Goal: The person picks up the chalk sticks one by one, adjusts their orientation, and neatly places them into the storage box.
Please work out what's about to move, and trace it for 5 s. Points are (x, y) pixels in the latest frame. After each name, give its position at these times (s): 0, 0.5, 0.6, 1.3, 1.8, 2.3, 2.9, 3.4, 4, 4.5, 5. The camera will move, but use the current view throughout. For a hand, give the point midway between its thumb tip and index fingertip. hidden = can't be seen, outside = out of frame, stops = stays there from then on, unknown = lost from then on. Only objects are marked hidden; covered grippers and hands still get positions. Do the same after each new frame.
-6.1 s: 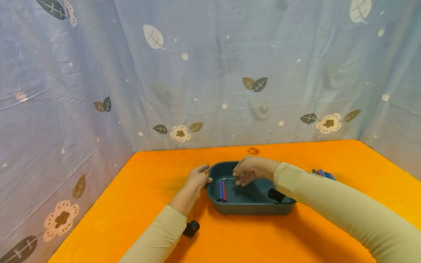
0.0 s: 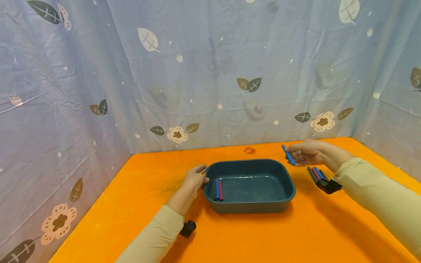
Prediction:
blue chalk stick: (288, 155) (275, 154) (272, 154) (256, 155) (245, 164) (239, 177) (231, 189) (224, 190) stops
right hand: (287, 152) (274, 151) (270, 151) (253, 153) (244, 162) (238, 175) (231, 185) (229, 185) (239, 168) (261, 155) (282, 158)

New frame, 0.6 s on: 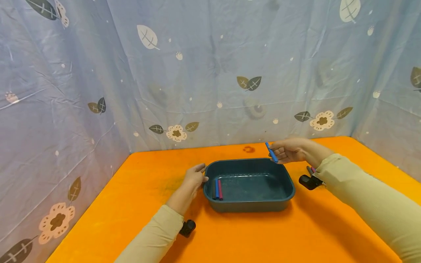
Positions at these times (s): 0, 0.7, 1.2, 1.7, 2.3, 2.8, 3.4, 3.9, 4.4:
blue chalk stick: (272, 153) (256, 154) (245, 163) (239, 176) (231, 188) (224, 189) stops
right hand: (270, 150) (253, 152) (244, 160) (238, 174) (230, 184) (229, 183) (239, 167) (261, 154) (281, 157)

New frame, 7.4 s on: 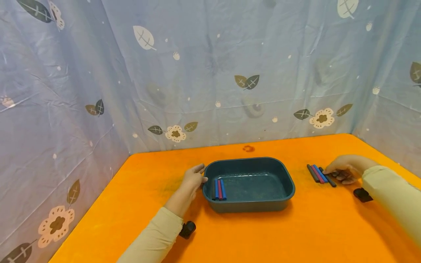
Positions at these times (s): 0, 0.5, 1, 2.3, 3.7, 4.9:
dark green chalk stick: hidden (332, 173) (324, 166) (290, 157) (246, 164) (231, 189)

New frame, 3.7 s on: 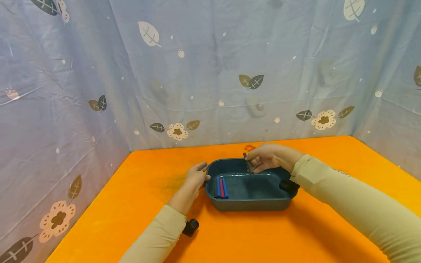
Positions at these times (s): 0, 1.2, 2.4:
dark green chalk stick: (249, 163) (233, 187) (229, 188)
right hand: (247, 161) (233, 183) (254, 153)

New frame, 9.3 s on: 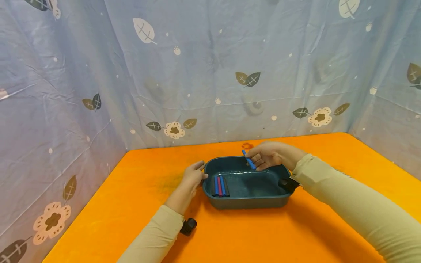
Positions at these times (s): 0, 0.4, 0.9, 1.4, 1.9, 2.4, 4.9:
blue chalk stick: (249, 160) (242, 166) (238, 178) (232, 185) stops
right hand: (247, 158) (241, 165) (237, 177) (233, 182) (238, 169) (258, 148) unknown

